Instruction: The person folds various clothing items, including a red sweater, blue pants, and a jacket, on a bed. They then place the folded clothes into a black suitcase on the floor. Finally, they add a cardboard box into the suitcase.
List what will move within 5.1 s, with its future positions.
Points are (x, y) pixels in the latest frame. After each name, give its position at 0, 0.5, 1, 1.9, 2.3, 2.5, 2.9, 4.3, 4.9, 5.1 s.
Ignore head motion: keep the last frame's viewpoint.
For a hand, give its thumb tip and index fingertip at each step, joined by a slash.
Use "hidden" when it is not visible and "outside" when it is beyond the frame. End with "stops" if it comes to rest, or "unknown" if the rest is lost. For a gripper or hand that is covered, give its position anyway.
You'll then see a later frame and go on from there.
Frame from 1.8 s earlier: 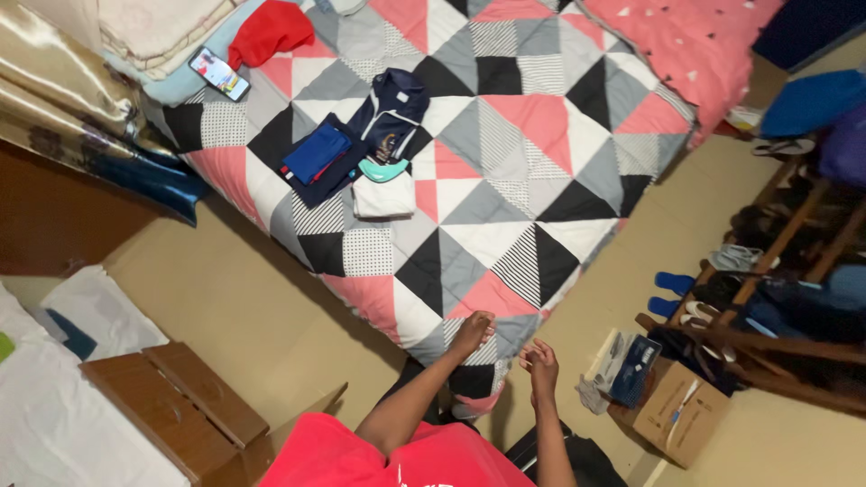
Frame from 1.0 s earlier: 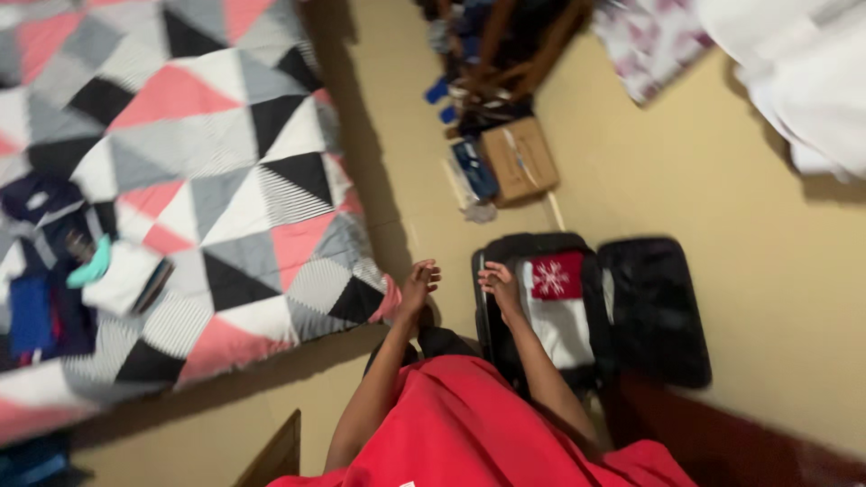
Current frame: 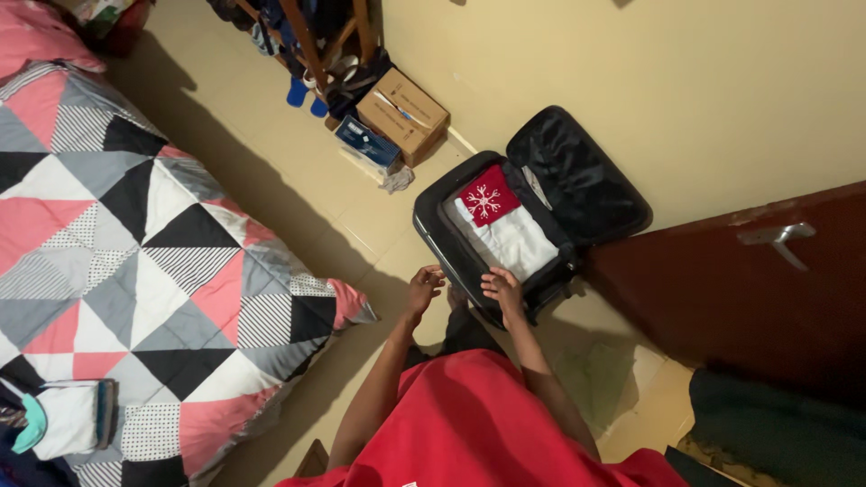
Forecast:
small folded white cloth: (482, 231) (482, 231) (482, 231) (482, 231) (481, 236) (477, 236) (461, 219) (461, 250) (398, 279) (383, 299)
left hand: (439, 269)/(442, 265) (497, 257)/(497, 252) (502, 249)/(501, 244) (470, 251)/(473, 248) (471, 255)/(454, 251) (471, 253)/(453, 250) (467, 256)/(467, 254) (456, 240)/(452, 242) (391, 285)/(388, 280) (376, 307)/(371, 303)
right hand: (492, 271)/(489, 264) (534, 249)/(528, 246) (533, 225)/(527, 222) (486, 224)/(489, 217) (477, 238)/(483, 230) (475, 239)/(476, 229) (460, 219)/(462, 212) (460, 246)/(456, 245) (409, 276)/(396, 265) (390, 294)/(377, 284)

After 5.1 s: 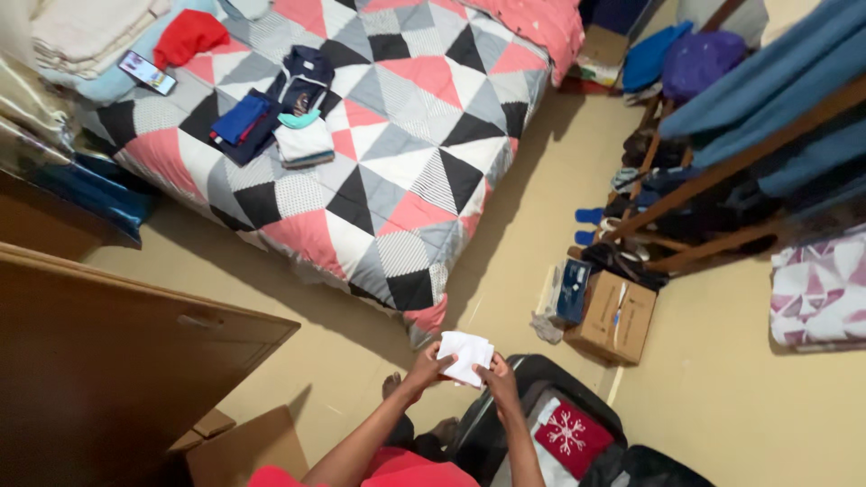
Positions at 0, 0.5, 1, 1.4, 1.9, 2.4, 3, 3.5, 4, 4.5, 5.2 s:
small folded white cloth: (465, 357) (432, 320) (391, 273) (374, 232) (348, 192) (314, 146) (298, 129) stops
left hand: (457, 353)/(456, 346) (414, 313)/(416, 308) (371, 275)/(374, 275) (358, 238)/(360, 238) (333, 198)/(335, 197) (298, 148)/(297, 145) (292, 133)/(275, 122) (290, 132)/(272, 121) (311, 151)/(315, 149) (391, 181)/(399, 181) (462, 252)/(470, 253)
right hand: (474, 363)/(477, 347) (439, 325)/(443, 311) (403, 272)/(404, 262) (388, 230)/(387, 222) (363, 188)/(360, 183) (327, 144)/(325, 138) (307, 133)/(315, 116) (307, 135)/(309, 116) (338, 139)/(341, 131) (407, 178)/(408, 175) (488, 272)/(489, 264)

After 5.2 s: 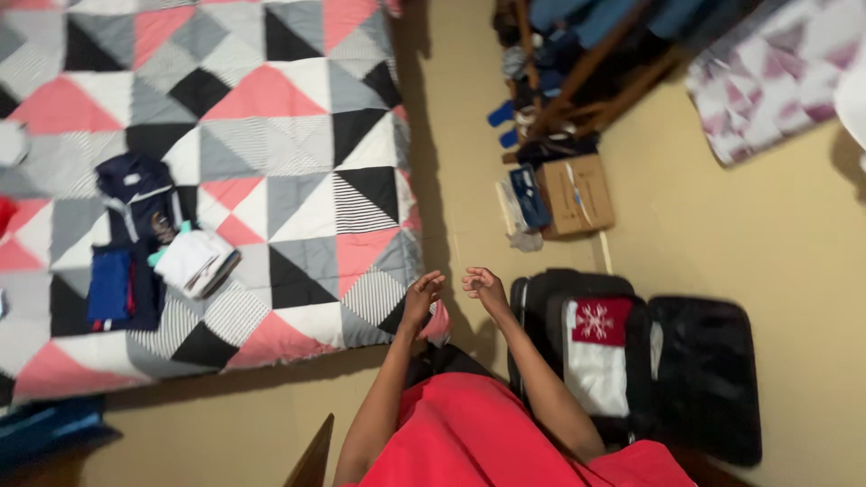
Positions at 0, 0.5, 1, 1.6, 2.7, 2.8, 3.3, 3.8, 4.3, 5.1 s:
small folded white cloth: (571, 318) (571, 318) (571, 318) (571, 318) (571, 318) (571, 318) (571, 318) (572, 314) (574, 318) (621, 374)
left hand: (436, 277)/(441, 268) (486, 321)/(493, 312) (522, 365)/(528, 358) (569, 386)/(572, 379) (598, 363)/(603, 359) (591, 355)/(598, 350) (569, 336)/(570, 329) (557, 334)/(557, 328) (561, 337)/(561, 331) (632, 370)/(622, 364)
right hand: (470, 277)/(464, 266) (517, 337)/(514, 324) (550, 390)/(549, 377) (592, 411)/(588, 397) (615, 364)/(609, 357) (608, 354)/(604, 348) (588, 314)/(588, 313) (570, 310)/(572, 312) (585, 317)/(584, 316) (633, 379)/(626, 366)

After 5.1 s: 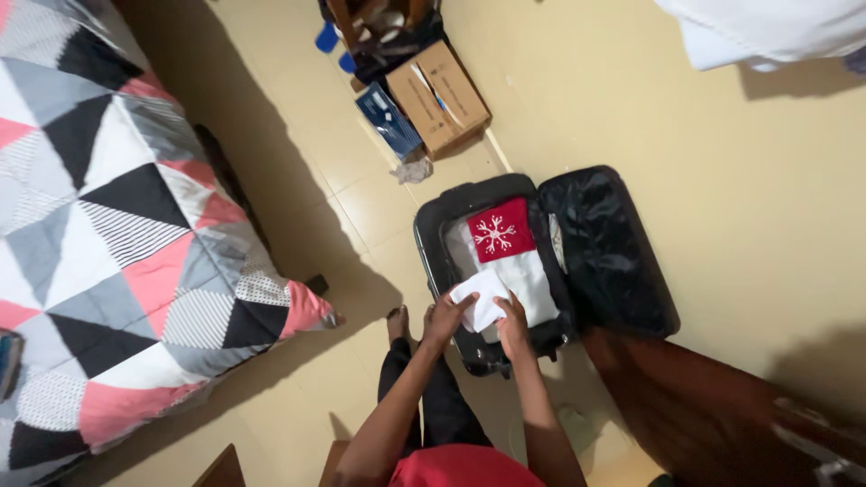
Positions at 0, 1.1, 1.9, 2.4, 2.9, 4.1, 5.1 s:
small folded white cloth: (480, 299) (372, 356) (227, 416) (148, 402) (81, 375) outside outside
left hand: (477, 295)/(475, 289) (355, 354)/(360, 336) (212, 424)/(216, 397) (145, 415)/(151, 392) (82, 385)/(81, 369) outside outside
right hand: (497, 298)/(494, 284) (383, 356)/(383, 316) (239, 416)/(235, 369) (155, 386)/(150, 348) (94, 375)/(71, 343) outside outside

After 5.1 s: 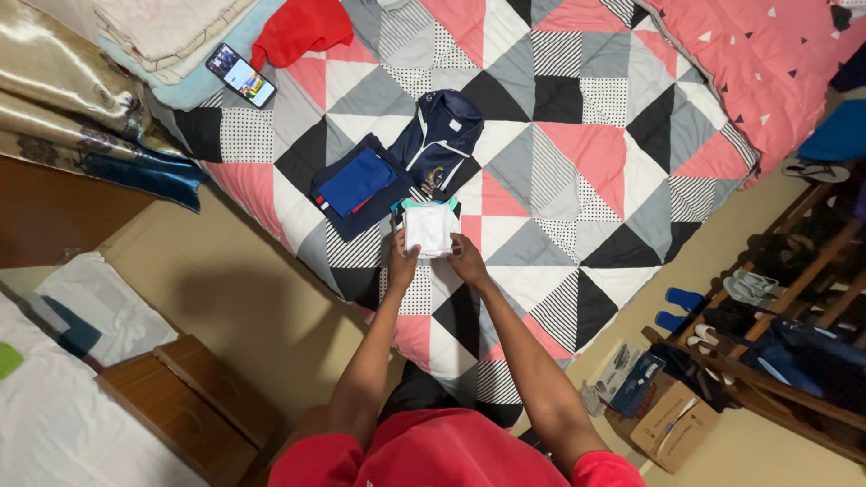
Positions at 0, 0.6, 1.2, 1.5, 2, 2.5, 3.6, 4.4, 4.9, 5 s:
left hand: (422, 241)/(405, 220) (474, 295)/(474, 284) (562, 388)/(563, 376) (594, 442)/(594, 431) outside outside outside outside outside outside
right hand: (441, 253)/(450, 232) (498, 291)/(497, 276) (583, 403)/(585, 388) (611, 467)/(614, 449) outside outside outside outside outside outside

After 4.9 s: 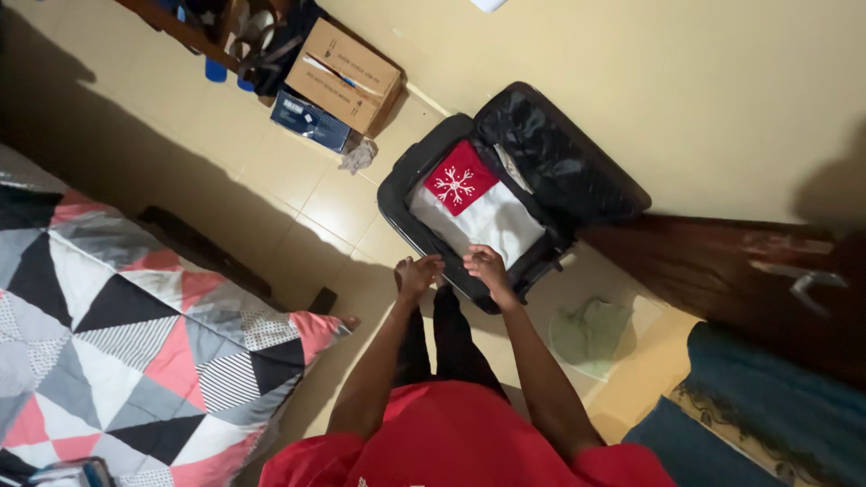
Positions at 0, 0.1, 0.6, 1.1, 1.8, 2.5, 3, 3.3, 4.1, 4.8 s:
red snowflake sweater: (459, 180) (459, 180) (459, 180) (459, 180) (460, 182) (466, 214) (464, 271) (466, 271) (464, 282) (361, 339)
left hand: (441, 260)/(445, 251) (416, 245)/(450, 248) (454, 241)/(458, 232) (445, 229)/(444, 221) (442, 232)/(442, 224) (431, 233)/(437, 226) (430, 253)/(435, 243) (434, 264)/(438, 252) (412, 282)/(416, 261) (315, 369)/(311, 343)
right hand: (468, 252)/(467, 243) (473, 253)/(472, 245) (486, 232)/(482, 227) (476, 194)/(479, 191) (478, 178)/(480, 180) (478, 221)/(482, 215) (491, 274)/(484, 255) (493, 275)/(490, 251) (490, 293)/(481, 244) (368, 343)/(348, 301)

